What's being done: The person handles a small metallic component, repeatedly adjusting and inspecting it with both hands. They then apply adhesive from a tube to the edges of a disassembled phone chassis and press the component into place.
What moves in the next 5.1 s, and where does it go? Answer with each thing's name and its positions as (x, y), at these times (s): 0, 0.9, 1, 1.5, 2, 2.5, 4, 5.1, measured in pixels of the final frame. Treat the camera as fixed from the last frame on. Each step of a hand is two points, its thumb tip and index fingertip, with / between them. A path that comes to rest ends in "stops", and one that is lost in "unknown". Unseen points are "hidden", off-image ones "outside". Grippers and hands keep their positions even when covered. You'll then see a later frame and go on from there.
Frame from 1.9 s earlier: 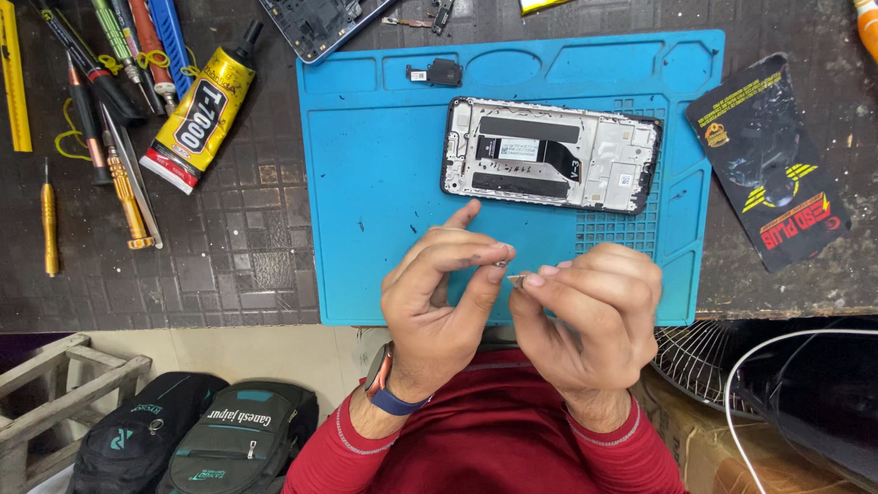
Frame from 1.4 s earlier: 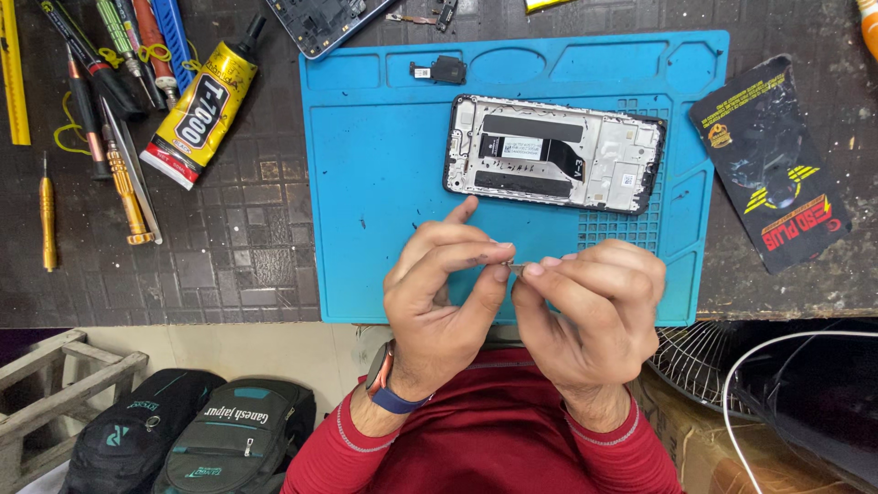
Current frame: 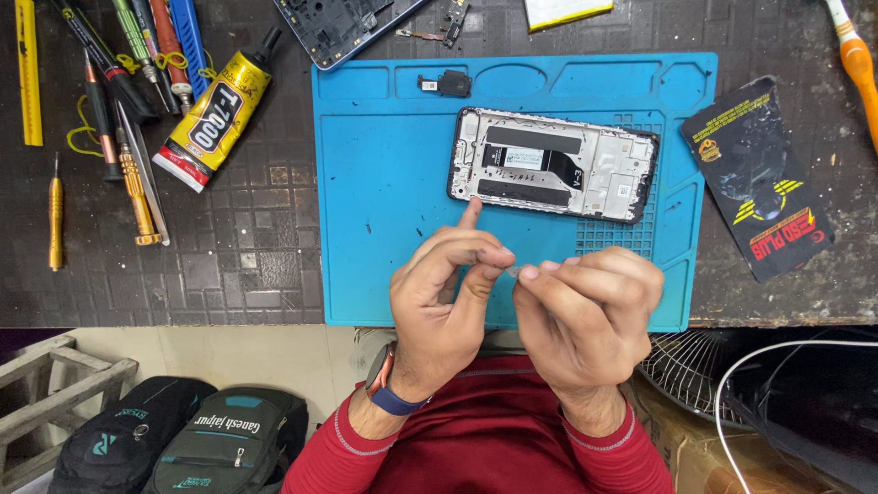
small round metal component: hidden (504, 258) (502, 255) (503, 254) (506, 256) (506, 263) (458, 242) (467, 227)
left hand: (502, 259)/(502, 259) (501, 252)/(505, 248) (501, 251)/(507, 245) (501, 255)/(502, 245) (503, 259)/(504, 247) (506, 267)/(504, 253) (460, 237)/(463, 234) (453, 235)/(471, 208)
right hand: (519, 261)/(529, 275) (525, 259)/(524, 268) (522, 259)/(521, 267) (536, 255)/(526, 261) (534, 254)/(528, 263) (525, 256)/(525, 271) (539, 253)/(547, 257) (539, 256)/(550, 259)

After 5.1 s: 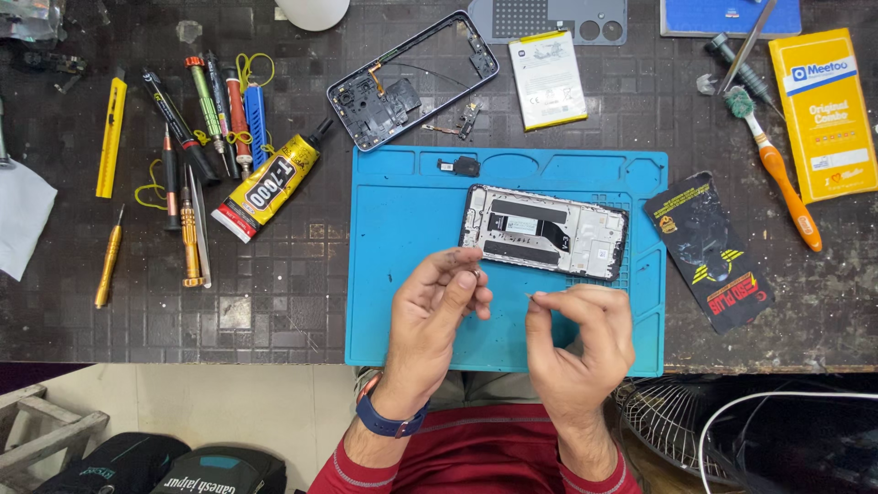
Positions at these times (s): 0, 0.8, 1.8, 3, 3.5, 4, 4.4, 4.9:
small round metal component: (476, 273) (487, 283) (504, 291) (506, 293) stops
left hand: (465, 278)/(478, 259) (481, 288)/(491, 272) (497, 295)/(500, 284) (503, 296)/(504, 283) (504, 297)/(505, 284) stops

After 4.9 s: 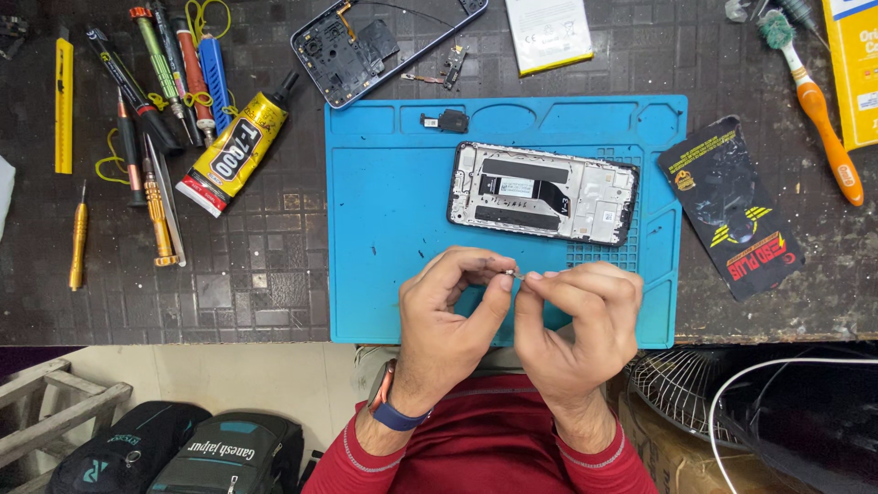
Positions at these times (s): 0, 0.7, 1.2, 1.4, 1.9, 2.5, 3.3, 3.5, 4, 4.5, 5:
small round metal component: (509, 272) (500, 271) (499, 276) (489, 266) (481, 280) (472, 276) (507, 287) (509, 293) (525, 305) (525, 306) (516, 302)
thin steel blade: (520, 276) (531, 263) (527, 260) (535, 259) hidden hidden (638, 284) stops
left hand: (506, 276)/(502, 261) (496, 275)/(499, 262) (498, 280)/(497, 267) (487, 272)/(490, 259) (476, 286)/(482, 271) (467, 281)/(472, 269) (497, 295)/(494, 281) (501, 296)/(496, 281) (509, 315)/(502, 305) (508, 318)/(502, 305) (504, 304)/(500, 292)
right hand: (528, 276)/(538, 281) (537, 264)/(546, 267) (534, 263)/(543, 266) (541, 266)/(550, 265) (628, 262)/(639, 255) (619, 269)/(623, 258) (508, 305)/(527, 288) (510, 300)/(524, 289) (523, 300)/(532, 296) (524, 307)/(529, 297) (515, 306)/(527, 292)

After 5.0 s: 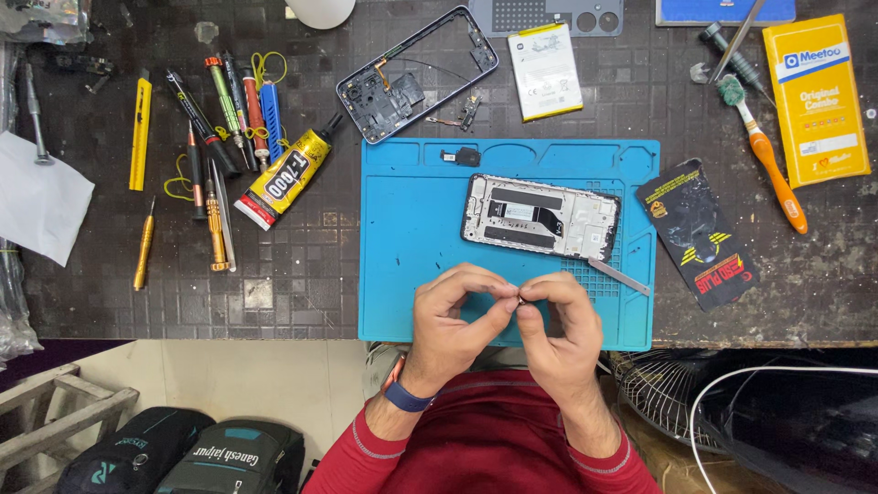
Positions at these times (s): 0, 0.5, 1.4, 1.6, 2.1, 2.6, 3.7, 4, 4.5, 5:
small round metal component: (520, 301) (529, 302) (538, 303) (535, 303) hidden hidden hidden hidden hidden hidden
thin steel blade: (619, 276) (619, 276) (619, 276) (619, 276) (619, 276) (587, 292) (675, 266) (698, 260) (688, 264) (688, 264)
phone chassis with silver plate: (540, 218) (540, 218) (531, 219) (535, 218) (508, 253) (498, 263) (496, 261) (494, 267) (500, 273) (484, 276)
left hand: (510, 301)/(507, 291) (512, 308)/(508, 299) (497, 265)/(489, 174) (500, 269)/(499, 171) (475, 297)/(459, 226) (467, 307)/(448, 234) (352, 237)/(300, 196) (439, 311)/(417, 238) (461, 320)/(466, 272) (387, 252)/(367, 201)
right hand: (519, 305)/(529, 293) (524, 298)/(533, 297) (539, 298)/(545, 298) (539, 298)/(545, 298) (545, 301)/(552, 301) (597, 297)/(608, 289) (623, 303)/(635, 292) (701, 280)/(711, 282) (631, 282)/(645, 280) (604, 274)/(611, 272)

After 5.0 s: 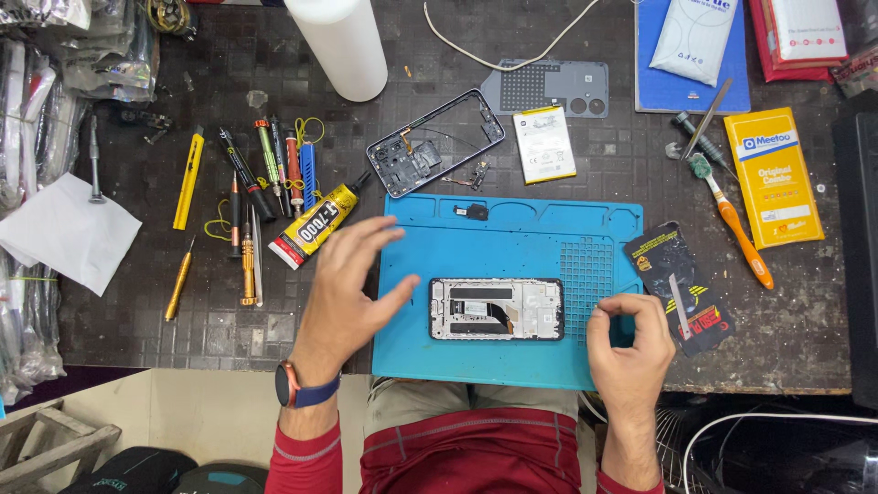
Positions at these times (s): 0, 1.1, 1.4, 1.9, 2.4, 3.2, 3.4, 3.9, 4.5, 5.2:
yellow T-7000 glue tube: (316, 224) (375, 307) (412, 325) (474, 392) (551, 374) (545, 327) (514, 322) (510, 317) (507, 323) (504, 324)
black glue cap: (361, 180) (365, 256) (408, 282) (439, 358) (474, 368) (390, 292) (391, 296) (393, 305) hidden hidden
left hand: (411, 282)/(396, 236) (386, 280)/(383, 263) (429, 309)/(425, 289) (430, 370)/(471, 374) (493, 382)/(489, 356) (403, 288)/(407, 273) (402, 289)/(418, 271) (405, 289)/(421, 278) (407, 290)/(423, 283) (418, 295)/(435, 283)
right hand: (602, 309)/(609, 307) (600, 312)/(608, 307) (591, 312)/(595, 308) (497, 430)/(526, 375) (564, 388)/(553, 355) (529, 329)/(532, 307) (499, 323)/(501, 309) (497, 315)/(501, 304) (494, 319)/(493, 309) (490, 320)/(489, 311)

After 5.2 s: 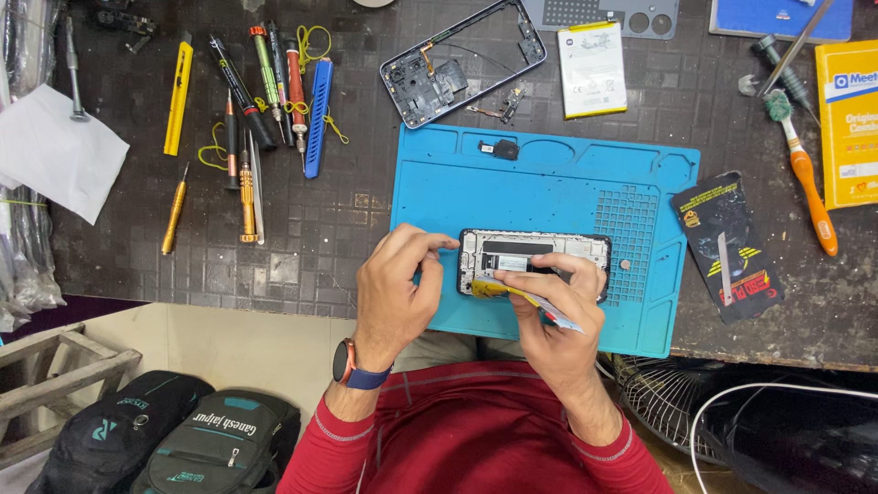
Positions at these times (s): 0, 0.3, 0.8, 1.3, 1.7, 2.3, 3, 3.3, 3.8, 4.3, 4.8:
yellow T-7000 glue tube: (524, 294) (524, 297) (527, 298) (528, 303) (523, 309) (520, 309) (520, 307) (524, 307) (529, 306) (660, 297) (631, 312)
black glue cap: hidden hidden hidden hidden hidden hidden hidden hidden (413, 243) (403, 232) (487, 285)
left hand: (429, 254)/(449, 242) (427, 255)/(449, 241) (429, 254)/(448, 240) (429, 254)/(448, 240) (428, 252)/(448, 240) (431, 247)/(451, 235) (433, 249)/(451, 235) (431, 248)/(450, 235) (432, 241)/(430, 223) (404, 233)/(420, 214) (488, 289)/(500, 269)
right hand: (508, 287)/(508, 277) (505, 290)/(504, 277) (509, 288)/(507, 277) (510, 294)/(506, 280) (511, 302)/(501, 286) (506, 301)/(496, 282) (505, 300)/(498, 282) (509, 299)/(503, 280) (511, 294)/(511, 282) (655, 297)/(651, 277) (625, 313)/(609, 291)

